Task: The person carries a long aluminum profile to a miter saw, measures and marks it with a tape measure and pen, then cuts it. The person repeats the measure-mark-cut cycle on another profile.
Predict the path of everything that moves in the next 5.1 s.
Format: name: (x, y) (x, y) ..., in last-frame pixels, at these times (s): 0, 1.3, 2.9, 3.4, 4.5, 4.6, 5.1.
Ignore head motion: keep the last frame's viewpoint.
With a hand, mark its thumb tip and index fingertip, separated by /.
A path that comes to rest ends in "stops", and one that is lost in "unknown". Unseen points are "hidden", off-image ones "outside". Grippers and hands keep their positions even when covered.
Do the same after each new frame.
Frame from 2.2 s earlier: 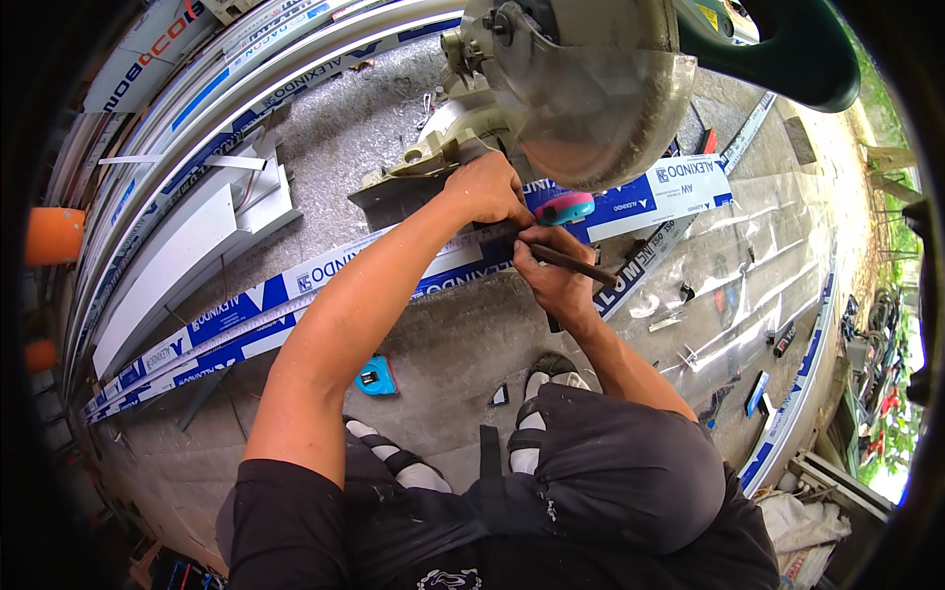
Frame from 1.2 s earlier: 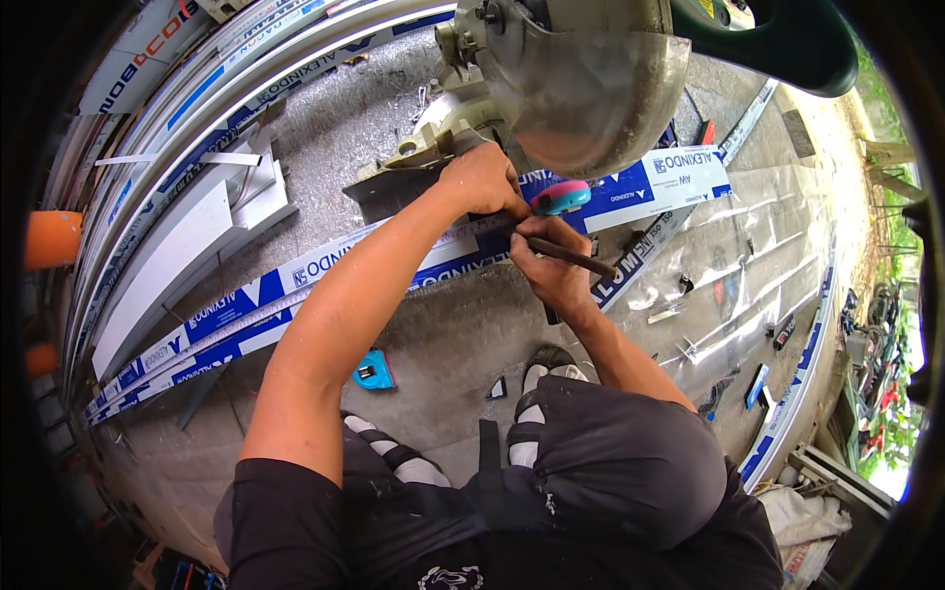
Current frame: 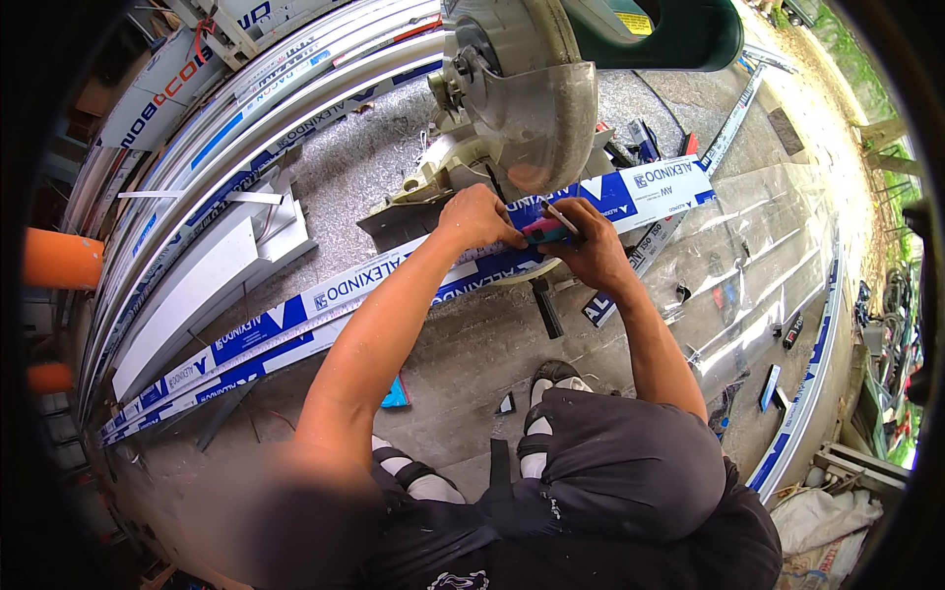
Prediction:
long blue-and-white aluminum profile: (387, 277) (409, 269) (409, 268) (396, 253) stops
pink and blue tape measure: (545, 230) (528, 250) (586, 358) (616, 353) stops
dark marker pen: (561, 220) (536, 249) (589, 338) (609, 349) stops
miter saw with green handle: (532, 96) (532, 96) (532, 96) (532, 96) (523, 142) (523, 145) (529, 148)
left hand: (519, 248)/(505, 232) (225, 363)/(218, 383) (369, 328)/(352, 257) (395, 293)/(359, 210) (410, 284)/(372, 210) stops
right hand: (549, 248)/(549, 211) (527, 269)/(534, 232) (579, 364)/(586, 342) (645, 320)/(663, 272) (683, 94)/(644, 135) (687, 103)/(645, 145) (686, 116)/(642, 151)

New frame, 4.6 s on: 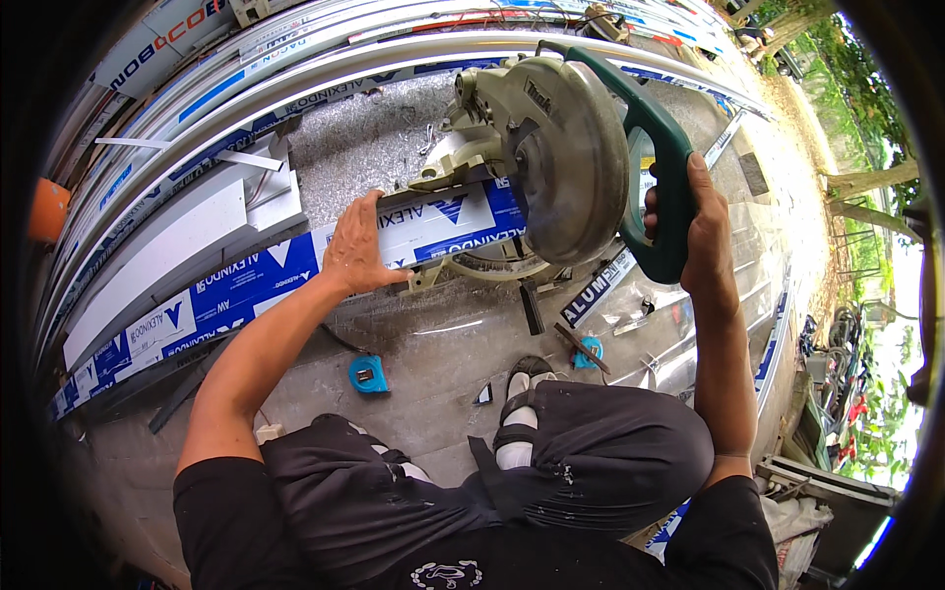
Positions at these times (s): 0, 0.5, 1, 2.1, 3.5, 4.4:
long blue-and-white aluminum profile: (396, 239) (396, 238) (394, 239) (397, 238) (313, 254) (296, 260)
miter saw with green handle: (570, 159) (568, 162) (571, 158) (568, 164) (548, 182) (548, 88)
right hand: (700, 153)/(656, 177) (696, 162)/(652, 181) (699, 153)/(655, 175) (692, 172)/(647, 194) (649, 234)/(615, 247) (733, 153)/(687, 145)

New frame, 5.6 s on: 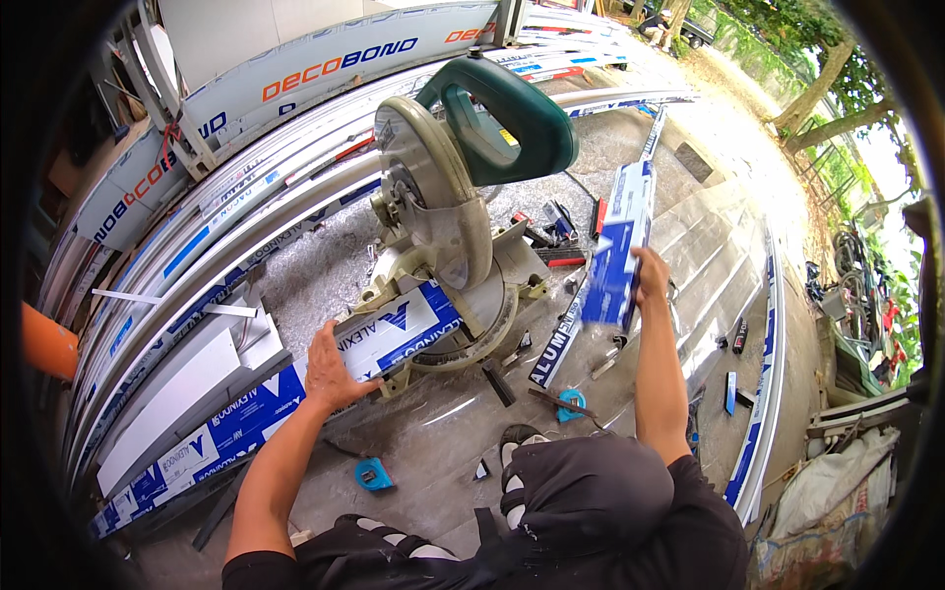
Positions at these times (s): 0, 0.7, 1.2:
long blue-and-white aluminum profile: (283, 394) (292, 394) (335, 418)
short blue-and-white aluminum offcut: (619, 243) (584, 202) (584, 202)
left hand: (374, 379)/(333, 321) (274, 447)/(243, 384) (288, 478)/(265, 426)
right hand: (634, 249)/(630, 246) (498, 399)/(499, 384) (440, 479)/(431, 455)

